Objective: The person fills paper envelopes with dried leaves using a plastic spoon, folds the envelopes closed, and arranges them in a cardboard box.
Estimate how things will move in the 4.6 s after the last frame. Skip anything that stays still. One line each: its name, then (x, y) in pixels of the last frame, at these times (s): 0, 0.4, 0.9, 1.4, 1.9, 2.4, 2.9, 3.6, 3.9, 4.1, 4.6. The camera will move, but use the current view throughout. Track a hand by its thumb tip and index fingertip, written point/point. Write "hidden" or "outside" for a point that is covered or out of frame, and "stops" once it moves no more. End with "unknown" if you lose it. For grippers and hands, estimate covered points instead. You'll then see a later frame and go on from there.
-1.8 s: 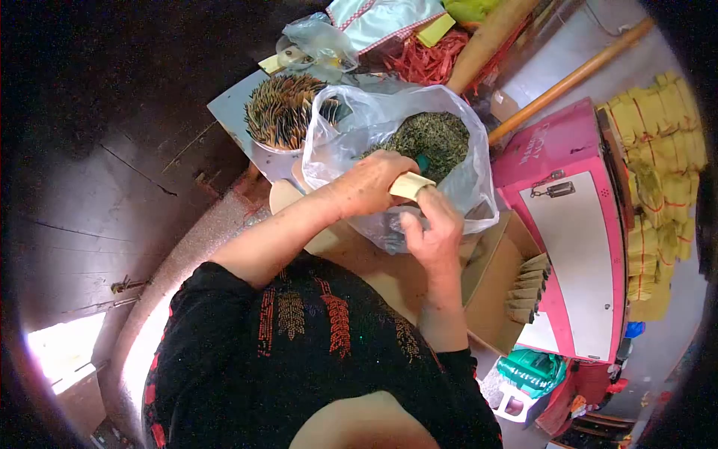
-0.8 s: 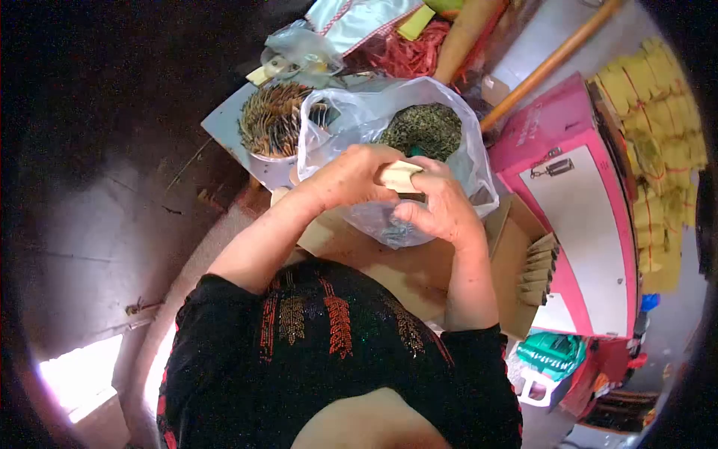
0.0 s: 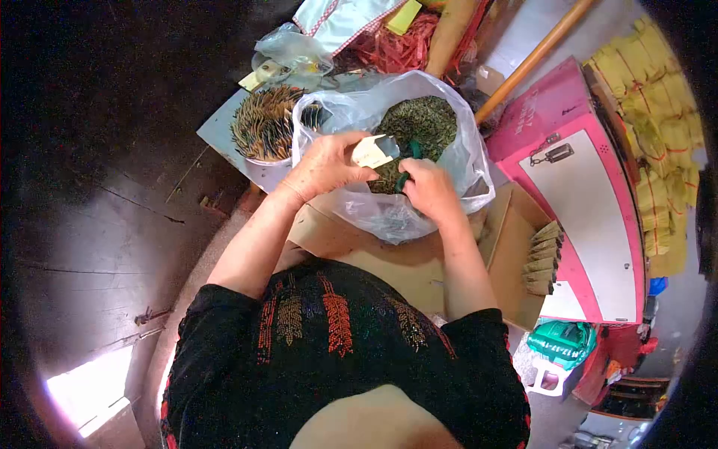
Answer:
small tan paper envelope: (372, 152) (381, 135) (389, 141) stops
green plastic spoon: (409, 164) (443, 153) (431, 152) (463, 147) (426, 142) (425, 143) (455, 144) (438, 137) (422, 149) (429, 148) (445, 142)
left hand: (373, 179)/(371, 142) (381, 161)/(375, 129) (392, 163)/(383, 133) (394, 164)/(388, 140) (395, 166)/(385, 145) (394, 165)/(386, 138) (394, 165)/(384, 144) stops
right hand: (409, 182)/(405, 167) (456, 146)/(450, 147) (439, 145)/(431, 147) (479, 146)/(473, 143) (431, 139)/(423, 136) (438, 136)/(432, 135) (474, 143)/(466, 140) (450, 139)/(444, 134) (435, 142)/(430, 141) (444, 143)/(437, 141) (468, 137)/(460, 136)

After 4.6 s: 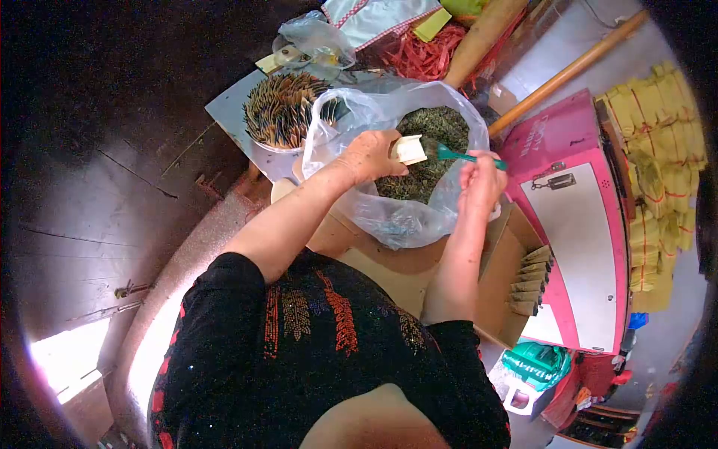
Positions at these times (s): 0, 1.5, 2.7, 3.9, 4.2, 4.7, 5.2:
small tan paper envelope: (408, 149) (408, 151) (433, 179) (517, 314) stops
green plastic spoon: (460, 156) (446, 156) hidden (418, 173) stops
left hand: (403, 174)/(397, 150) (402, 173)/(396, 149) (447, 208)/(452, 182) (451, 222)/(462, 204) (447, 222)/(459, 204) stops
right hand: (483, 154)/(474, 152) (457, 158)/(451, 151) (482, 203)/(486, 202) (528, 318)/(529, 319) (529, 316)/(530, 317) (530, 318)/(537, 313) (529, 314)/(542, 311)

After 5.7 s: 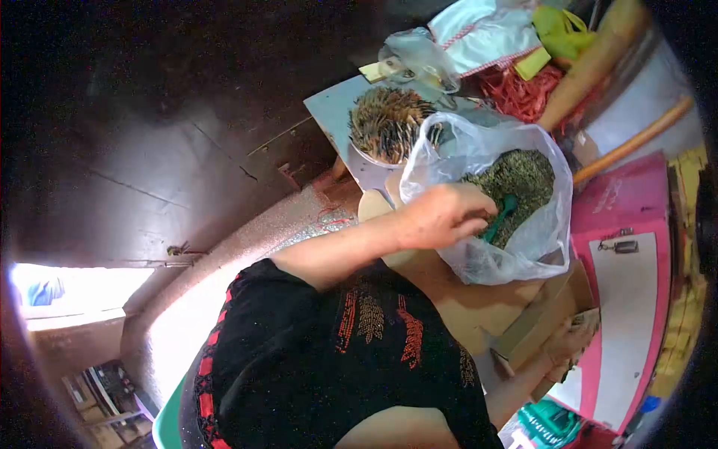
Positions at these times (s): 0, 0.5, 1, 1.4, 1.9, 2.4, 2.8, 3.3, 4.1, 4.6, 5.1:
small tan paper envelope: hidden hidden hidden hidden (419, 107) (490, 222) (477, 221) (470, 224) (505, 217) (495, 203) (488, 186)
green plastic spoon: (500, 218) (500, 218) (500, 218) (500, 218) (500, 218) (500, 218) (500, 218) (500, 218) (500, 218) (500, 218) (526, 217)
left hand: (480, 226)/(489, 211) (394, 115)/(394, 111) (404, 114)/(411, 114) (402, 113)/(401, 108) (440, 105)/(438, 98) (491, 196)/(490, 192) (500, 191)/(494, 193) (503, 205)/(499, 207) (490, 229)/(501, 207) (477, 226)/(493, 192) (472, 212)/(480, 180)
right hand: (571, 319)/(589, 316) (554, 291)/(565, 282) (548, 300)/(558, 292) (546, 301)/(553, 292) (547, 263)/(554, 252) (506, 238)/(512, 205) (510, 236)/(511, 211) (473, 253)/(478, 230) (495, 237)/(500, 217) (512, 232)/(517, 217) (521, 222)/(523, 212)

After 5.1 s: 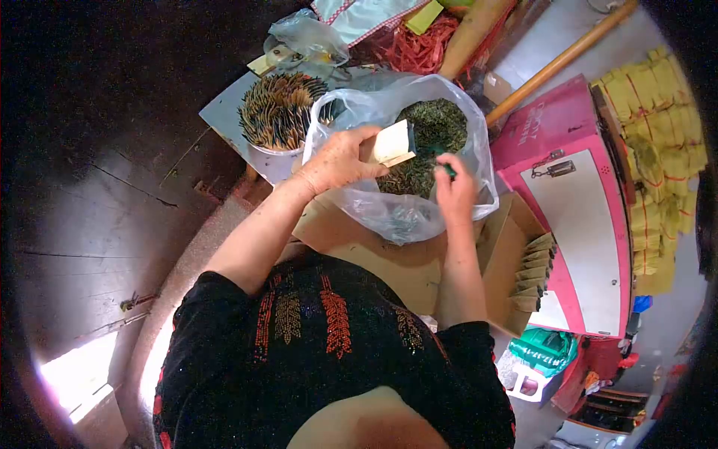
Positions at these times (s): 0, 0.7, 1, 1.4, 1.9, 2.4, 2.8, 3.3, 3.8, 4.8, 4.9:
small tan paper envelope: (393, 144) (403, 144) (406, 148) stops
green plastic spoon: (444, 164) (440, 160) (472, 158) (472, 160) (444, 154) (472, 148) (446, 158) (458, 155) (457, 167) (436, 156) (445, 156)
left hand: (382, 174)/(383, 140) (393, 171)/(390, 138) stops
right hand: (439, 170)/(438, 159) (451, 151)/(443, 153) (490, 157)/(480, 157) (490, 158)/(480, 157) (443, 150)/(436, 150) (485, 150)/(477, 146) (460, 153)/(453, 153) (475, 150)/(467, 150) (473, 158)/(468, 159) (441, 153)/(436, 149) (449, 154)/(445, 149)

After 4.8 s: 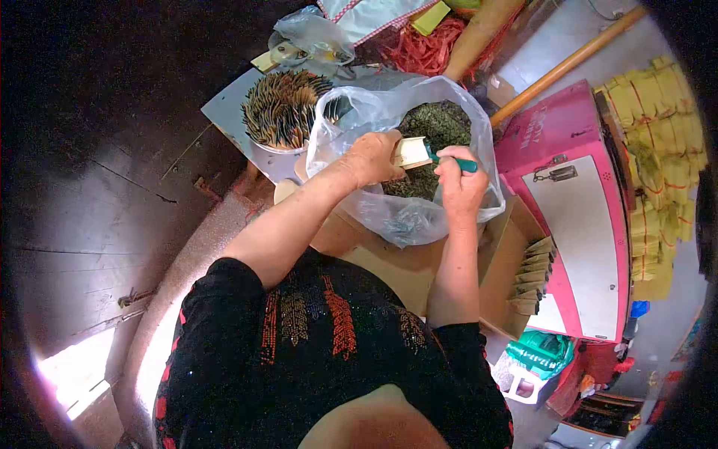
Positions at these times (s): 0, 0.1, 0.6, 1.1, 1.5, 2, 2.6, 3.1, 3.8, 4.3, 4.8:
small tan paper envelope: (412, 153) (413, 153) (412, 152) (413, 152) (413, 151) (428, 147) (443, 182) (520, 320) (527, 316) stops
green plastic spoon: (443, 159) (452, 160) (445, 161) (467, 159) (477, 157) (428, 175) stops
left hand: (402, 174)/(393, 148) (402, 174)/(393, 148) (402, 176)/(394, 148) (402, 175)/(395, 149) (401, 175)/(395, 147) (420, 176)/(422, 145) (442, 200)/(446, 184) (465, 249)/(484, 225) (521, 289)/(525, 286) (525, 294)/(534, 289) (533, 292)/(542, 294)
right hand: (447, 156)/(442, 152) (455, 157)/(451, 152) (456, 156)/(449, 155) (491, 160)/(483, 156) (484, 164)/(481, 156) (461, 171)/(464, 150) (473, 200)/(478, 196) (529, 326)/(531, 323) (530, 324)/(532, 322) (531, 322)/(535, 319) (528, 320)/(535, 315)

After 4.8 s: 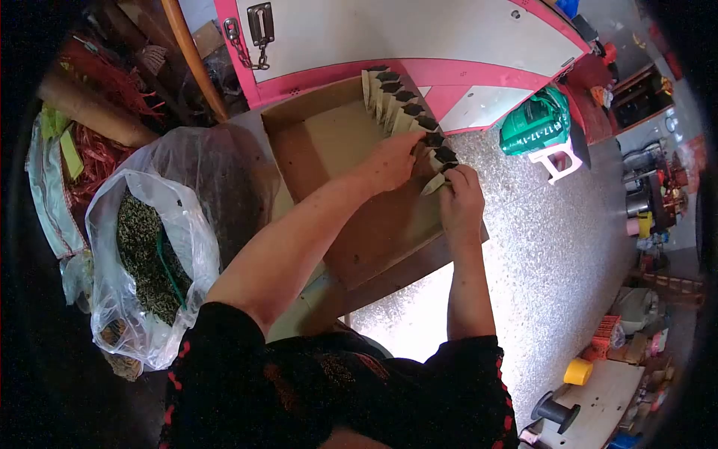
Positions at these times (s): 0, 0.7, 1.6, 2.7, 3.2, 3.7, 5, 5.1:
small tan paper envelope: (435, 183) (438, 184) (411, 190) hidden hidden hidden hidden hidden
left hand: (413, 153)/(426, 139) (399, 164)/(409, 136) (349, 242)/(357, 221) (145, 396)/(134, 391) (143, 392)/(132, 387) (143, 392)/(131, 387) (139, 396)/(130, 390) (139, 397)/(132, 392)
right hand: (448, 186)/(448, 174) (448, 191)/(458, 167) (409, 198)/(436, 168) unknown

